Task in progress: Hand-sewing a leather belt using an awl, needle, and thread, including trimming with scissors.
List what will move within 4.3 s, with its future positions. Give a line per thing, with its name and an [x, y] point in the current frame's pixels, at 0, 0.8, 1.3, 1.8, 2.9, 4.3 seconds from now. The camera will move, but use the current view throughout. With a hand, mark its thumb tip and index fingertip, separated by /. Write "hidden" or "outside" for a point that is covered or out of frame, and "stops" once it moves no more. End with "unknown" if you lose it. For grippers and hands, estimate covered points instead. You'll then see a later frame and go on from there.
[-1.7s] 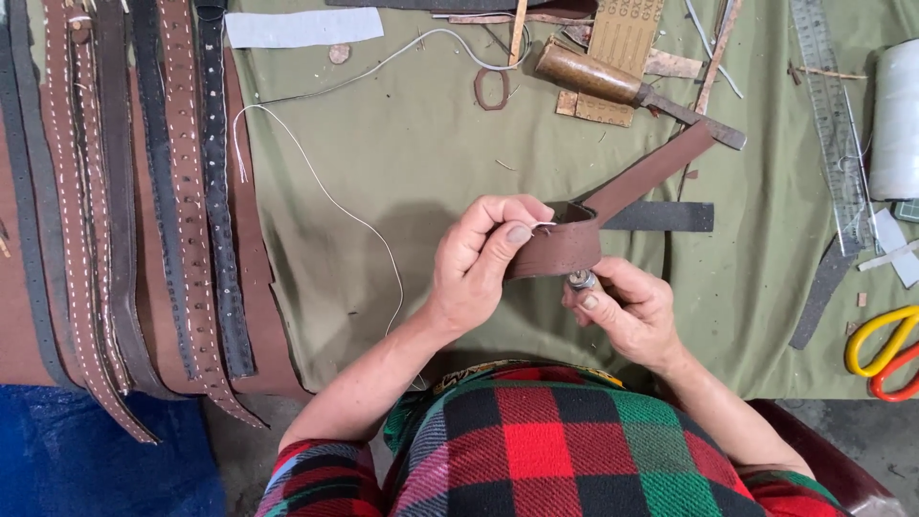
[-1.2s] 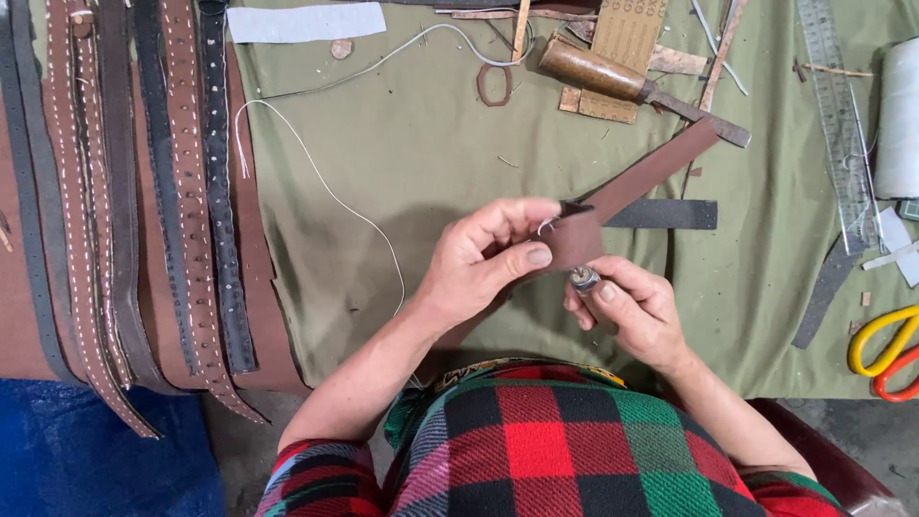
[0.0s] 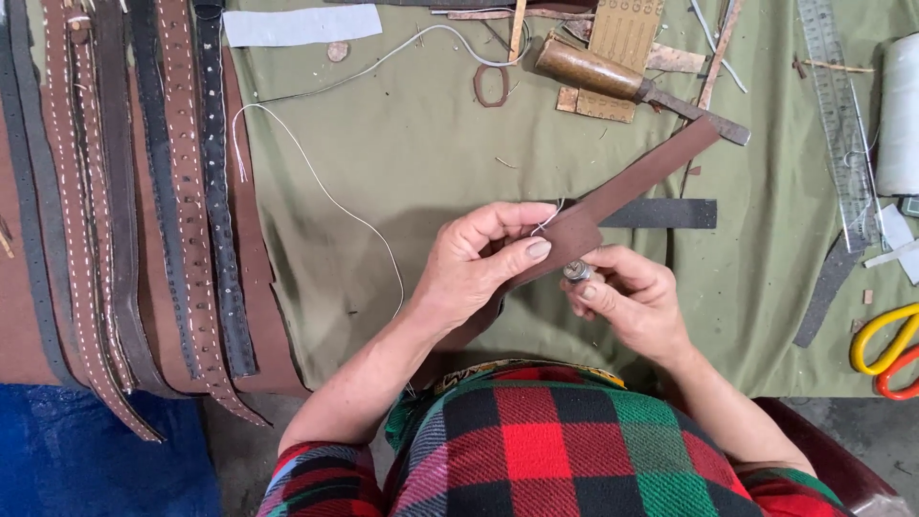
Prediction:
brown leather belt strip with black backing: [563, 241] [546, 256] [541, 250] [548, 239] [548, 241] [548, 227]
left hand: [546, 243]/[548, 208] [540, 241]/[538, 232] [535, 218]/[538, 222] [525, 224]/[530, 221] [517, 228]/[533, 221] [532, 218]/[535, 208]
right hand: [579, 288]/[573, 265] [567, 290]/[573, 264] [564, 285]/[573, 261] [569, 277]/[583, 256] [570, 284]/[578, 258] [593, 280]/[560, 285]

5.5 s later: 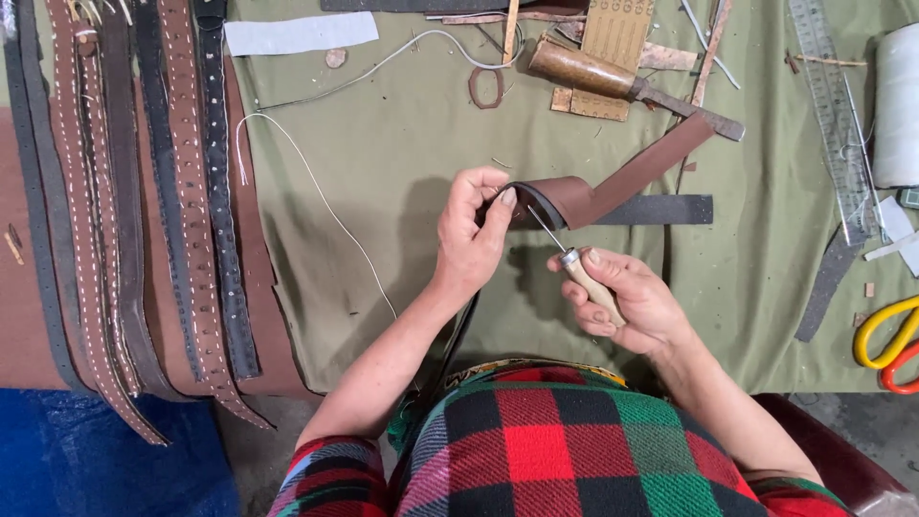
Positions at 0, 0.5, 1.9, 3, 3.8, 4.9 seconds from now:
brown leather belt strip with black backing: [534, 195] [545, 197] [501, 185] [511, 187] [513, 190] [517, 197]
wooden-handled awl: [580, 273] [579, 264] [588, 253] [552, 182] [557, 180] [573, 170]
left hand: [507, 190]/[507, 184] [529, 217]/[541, 197] [516, 198]/[519, 160] [523, 206]/[522, 151] [526, 206]/[528, 155] [531, 211]/[536, 163]
right hand: [588, 254]/[566, 265] [585, 254]/[565, 252] [578, 260]/[580, 240] [531, 196]/[547, 169] [542, 195]/[544, 174] [551, 190]/[553, 179]

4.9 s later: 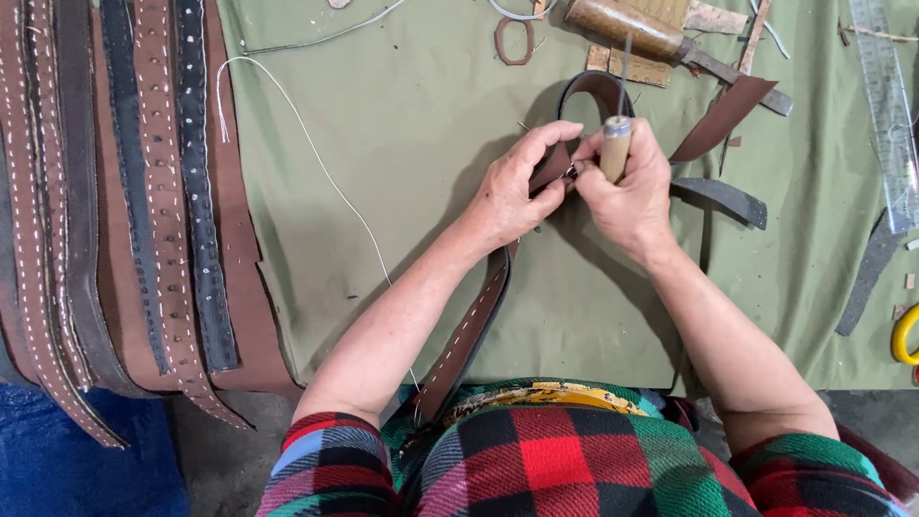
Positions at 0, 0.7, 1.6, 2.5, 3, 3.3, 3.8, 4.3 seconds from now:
brown leather belt strip with black backing: [550, 167] [550, 169] [552, 168] [550, 164] [542, 145] [548, 143] stops
wooden-handled awl: [616, 136] [604, 156] [646, 149] [669, 146] [625, 155] [621, 177] [612, 195] [614, 199]
left hand: [564, 183]/[577, 125] [567, 184]/[579, 126] [568, 184]/[579, 125] [570, 184]/[575, 123] [555, 169]/[556, 115] [537, 141]/[551, 124] [551, 158]/[553, 123] [548, 152]/[553, 125]
right hand: [587, 161]/[592, 147] [580, 168]/[587, 152] [608, 159]/[614, 161] [632, 147]/[642, 153] [592, 165]/[608, 154] [613, 192]/[618, 161] [598, 203]/[603, 185] [597, 204]/[602, 187]

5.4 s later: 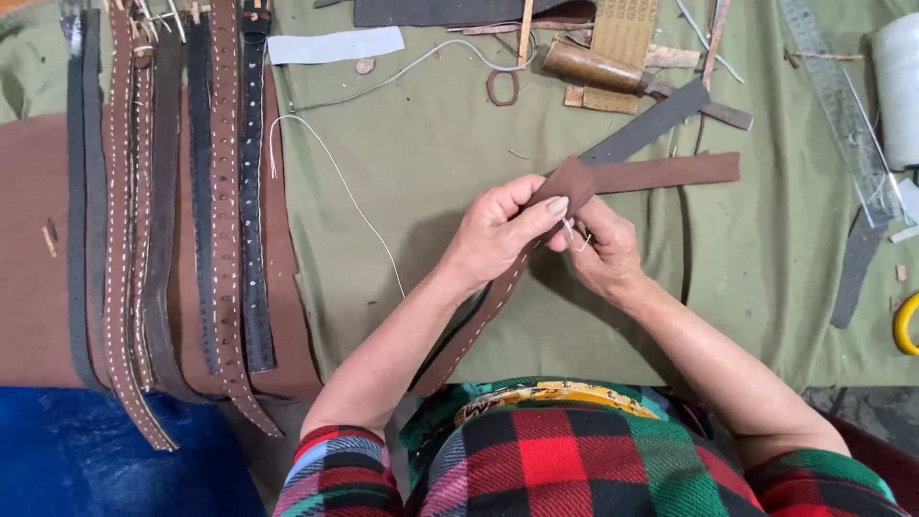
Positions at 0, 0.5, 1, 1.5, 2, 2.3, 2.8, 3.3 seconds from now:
brown leather belt strip with black backing: [553, 198] [543, 229] [573, 246] [566, 138] [543, 178] stops
wooden-handled awl: [586, 237] [662, 260] [665, 259] [821, 114] [794, 156] [774, 177] [576, 271] [601, 197]
left hand: [565, 202]/[571, 209] [547, 252]/[554, 250] [526, 232]/[543, 226] [384, 157]/[429, 109] [382, 223]/[379, 174] [386, 207]/[375, 163] [564, 238]/[567, 233] [530, 218]/[537, 201]
right hand: [555, 227]/[554, 215] [609, 259]/[615, 233] [636, 297]/[638, 285] [812, 121]/[809, 99] [794, 174]/[772, 138] [720, 171]/[732, 182] [553, 284]/[553, 277] [605, 209]/[589, 195]

